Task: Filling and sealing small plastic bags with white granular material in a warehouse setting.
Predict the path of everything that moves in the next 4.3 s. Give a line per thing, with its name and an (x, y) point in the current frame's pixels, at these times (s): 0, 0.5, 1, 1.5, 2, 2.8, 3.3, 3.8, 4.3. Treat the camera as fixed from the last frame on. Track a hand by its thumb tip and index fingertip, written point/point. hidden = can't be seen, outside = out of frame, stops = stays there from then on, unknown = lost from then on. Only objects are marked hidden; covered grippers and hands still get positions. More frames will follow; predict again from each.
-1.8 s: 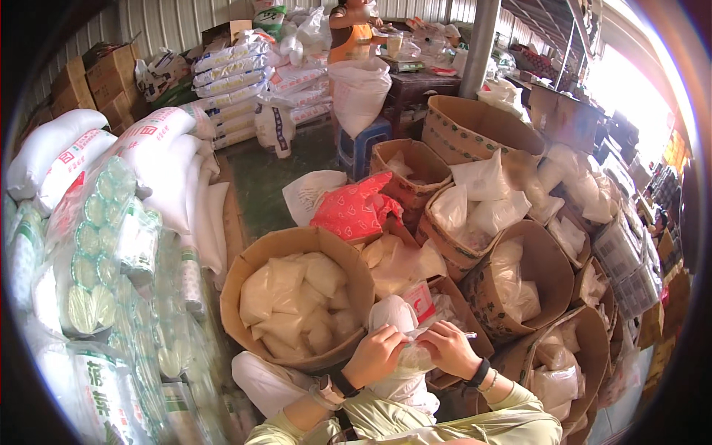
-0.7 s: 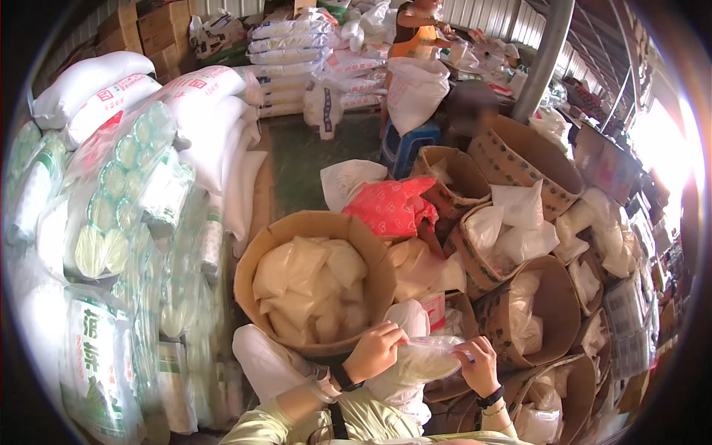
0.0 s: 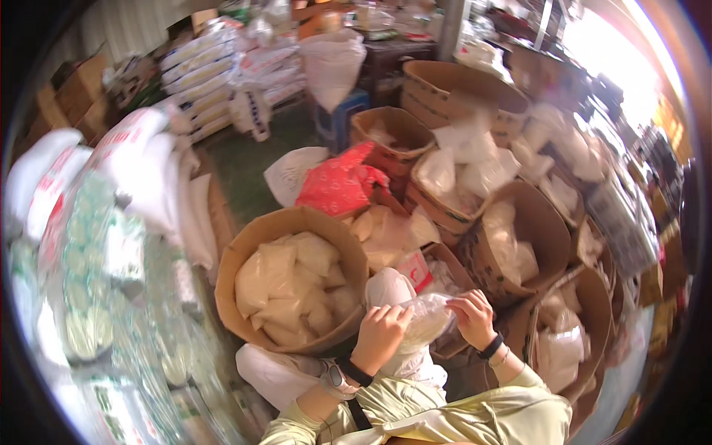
left hand: (406, 324)/(413, 314) (410, 320)/(430, 307) (408, 321)/(424, 311) (422, 326)/(428, 320) (428, 318)/(434, 314) (424, 319)/(427, 312) (426, 319)/(426, 314) (383, 317)/(385, 314) (371, 321)/(378, 320)
right hand: (453, 308)/(450, 305) (453, 312)/(454, 310) (449, 304)/(449, 298) (442, 316)/(441, 312) (446, 318)/(442, 308) (443, 317)/(443, 312) (455, 314)/(451, 310) (462, 310)/(464, 306) (435, 326)/(437, 310)

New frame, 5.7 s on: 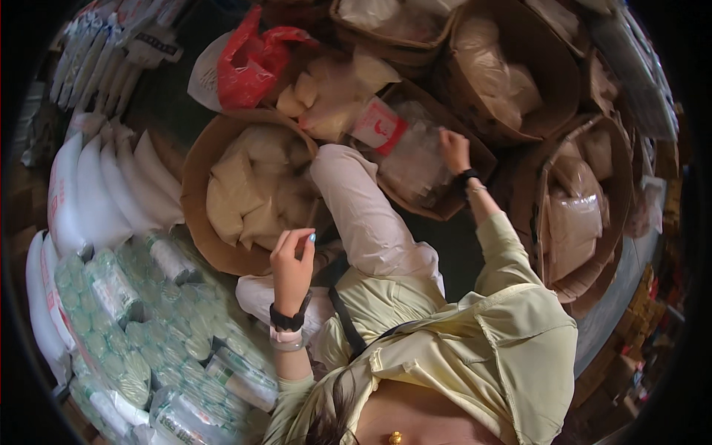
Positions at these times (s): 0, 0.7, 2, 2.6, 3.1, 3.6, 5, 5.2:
red-labelled packet of zip bags: (379, 126) (377, 133) (377, 138) (384, 142) (392, 124) (379, 118) hidden hidden
left hand: (311, 239)/(312, 232) (287, 253)/(290, 252) (289, 262)/(290, 260) (290, 259)/(291, 256) (289, 262)/(292, 261) (287, 260)/(289, 258) (273, 219)/(283, 203) (285, 238)/(285, 221)
right hand: (442, 130)/(445, 138) (372, 121)/(375, 120) (371, 128)/(366, 124) (368, 137)/(365, 138) (397, 107)/(392, 103) (381, 94)/(379, 90) (354, 185)/(345, 183) (339, 191)/(331, 182)

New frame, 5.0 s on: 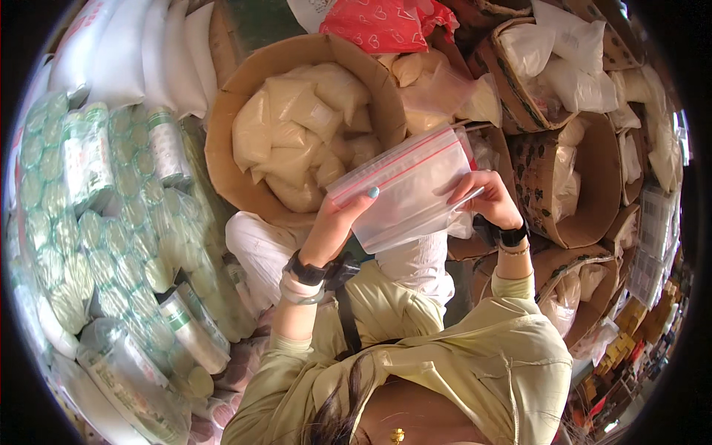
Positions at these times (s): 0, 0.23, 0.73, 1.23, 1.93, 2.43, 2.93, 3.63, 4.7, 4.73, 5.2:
bunch of clear zip bags: (400, 187) (396, 201) (390, 221) (469, 236) (425, 92) (431, 91) (441, 90) stops
single clear zip bag with red strip: hidden hidden hidden (369, 223) (424, 103) (409, 110) (356, 218) (315, 231) (308, 210) (308, 209) (332, 234)
left hand: (372, 192)/(381, 177) (369, 219)/(372, 197) (332, 228)/(353, 222) (331, 237)/(336, 231) (314, 192)/(317, 190) (321, 181)/(316, 167) (333, 229)/(344, 226) (324, 229)/(328, 228) (323, 227)/(320, 226) (322, 225)/(319, 224) (312, 233)/(309, 237)
right hand: (459, 207)/(457, 202) (451, 207)/(449, 194) (443, 207)/(452, 180) (476, 197)/(477, 168) (447, 85)/(445, 91) (408, 74)/(407, 80) (335, 163)/(334, 156) (321, 264)/(335, 244) (334, 227)/(339, 224) (334, 224)/(338, 222) (361, 207)/(369, 196)

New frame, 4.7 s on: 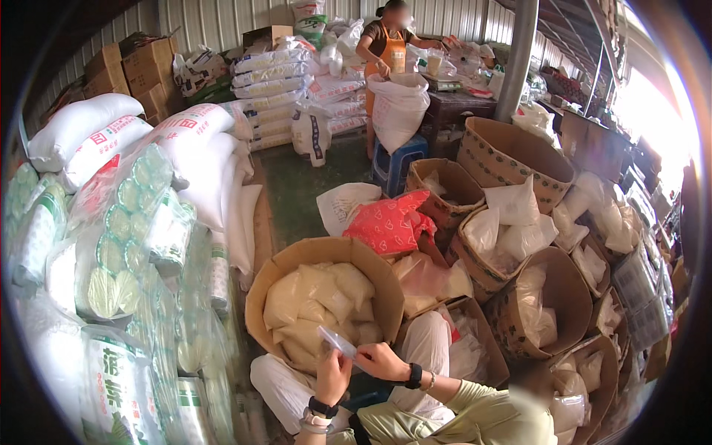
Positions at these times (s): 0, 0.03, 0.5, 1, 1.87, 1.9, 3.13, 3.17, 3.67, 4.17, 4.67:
single clear zip bag with red strip: (337, 345) (337, 344) (352, 365) (354, 359) (300, 362) (295, 364) (282, 320) (287, 317) (370, 353) (399, 369) (419, 383)
labelled pouch of white granules: hidden hidden hidden hidden (337, 296) (331, 301) (386, 321) (393, 330) (407, 408) (415, 406) (432, 410)
left hand: (347, 357)/(344, 358) (347, 356)/(343, 357) (336, 364)/(332, 369) (343, 360)/(333, 359) (272, 376)/(267, 379) (268, 379)/(263, 382) (293, 344)/(292, 351) (298, 346)/(297, 352) (364, 365)/(360, 365) (383, 378)/(385, 373) (419, 417)/(419, 415)
right hand: (356, 357)/(358, 358) (356, 355)/(358, 356) (376, 344)/(381, 338) (364, 337)/(360, 333) (339, 311)/(345, 303) (335, 311)/(342, 303) (413, 285)/(375, 294) (412, 301)/(377, 310) (406, 388)/(386, 395) (414, 383)/(403, 386) (452, 390)/(442, 391)

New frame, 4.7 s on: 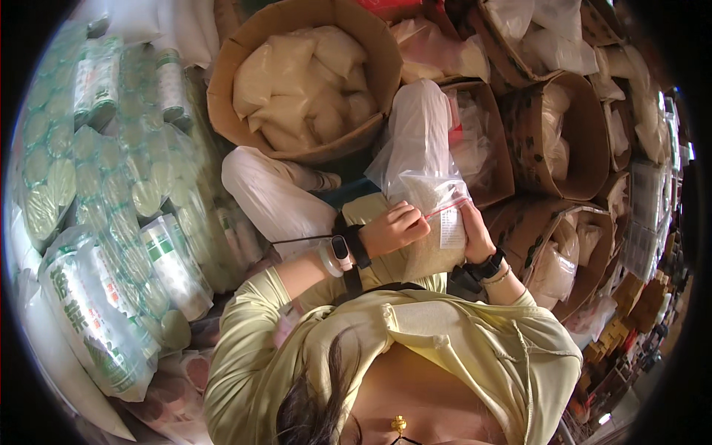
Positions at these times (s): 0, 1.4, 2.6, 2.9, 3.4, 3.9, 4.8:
single clear zip bag with red strip: (417, 178) (453, 177) (464, 163) (468, 158) (462, 155) (462, 157) (450, 158)
labelled pouch of white granules: (432, 226) (447, 185) (460, 167) (464, 161) (459, 158) (459, 160) (448, 165)
left hand: (414, 227)/(415, 225) (410, 166)/(406, 157) (412, 157)/(425, 154) (423, 152)/(431, 147) (421, 147)/(433, 137) (432, 152)/(437, 149) (437, 159)/(441, 154)
right hand: (456, 196)/(444, 195) (505, 185)/(500, 199) (517, 172)/(515, 170) (519, 165)/(520, 161) (503, 160)/(501, 153) (496, 159)/(494, 157) (466, 164)/(465, 159)

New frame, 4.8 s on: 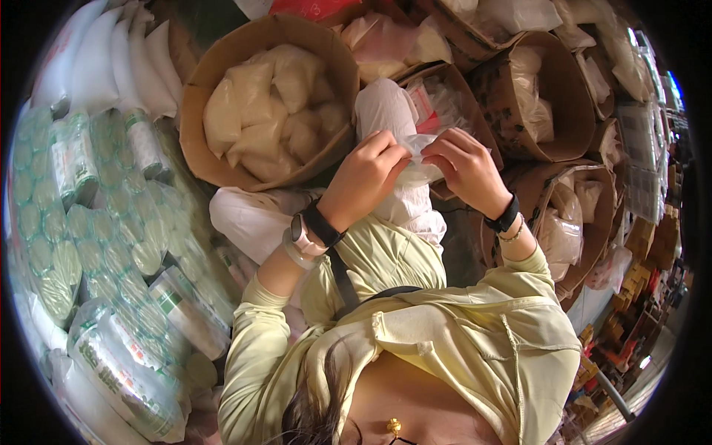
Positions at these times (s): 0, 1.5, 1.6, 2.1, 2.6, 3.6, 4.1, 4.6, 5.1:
single clear zip bag with red strip: (418, 159) (431, 163) (431, 165) (424, 157) (434, 154) (406, 138) (415, 143) (402, 140) (430, 175)
labelled pouch of white granules: (418, 167) (434, 166) (434, 168) (427, 158) (434, 159) (409, 142) (416, 145) (403, 145) (428, 181)
left hand: (405, 163)/(407, 157) (388, 156)/(377, 158) (387, 160)/(378, 162) (375, 155)/(372, 156) (391, 158)/(388, 154) (349, 140)/(343, 137) (357, 139)/(353, 134) (360, 141)/(355, 138) (424, 177)/(421, 176)
right hand: (437, 160)/(435, 157) (532, 136)/(534, 124) (573, 143)/(584, 142) (597, 146)/(610, 160) (594, 156)/(602, 168) (551, 282)/(556, 294) (587, 255)/(598, 255) (602, 215)/(610, 212) (429, 177)/(435, 163)

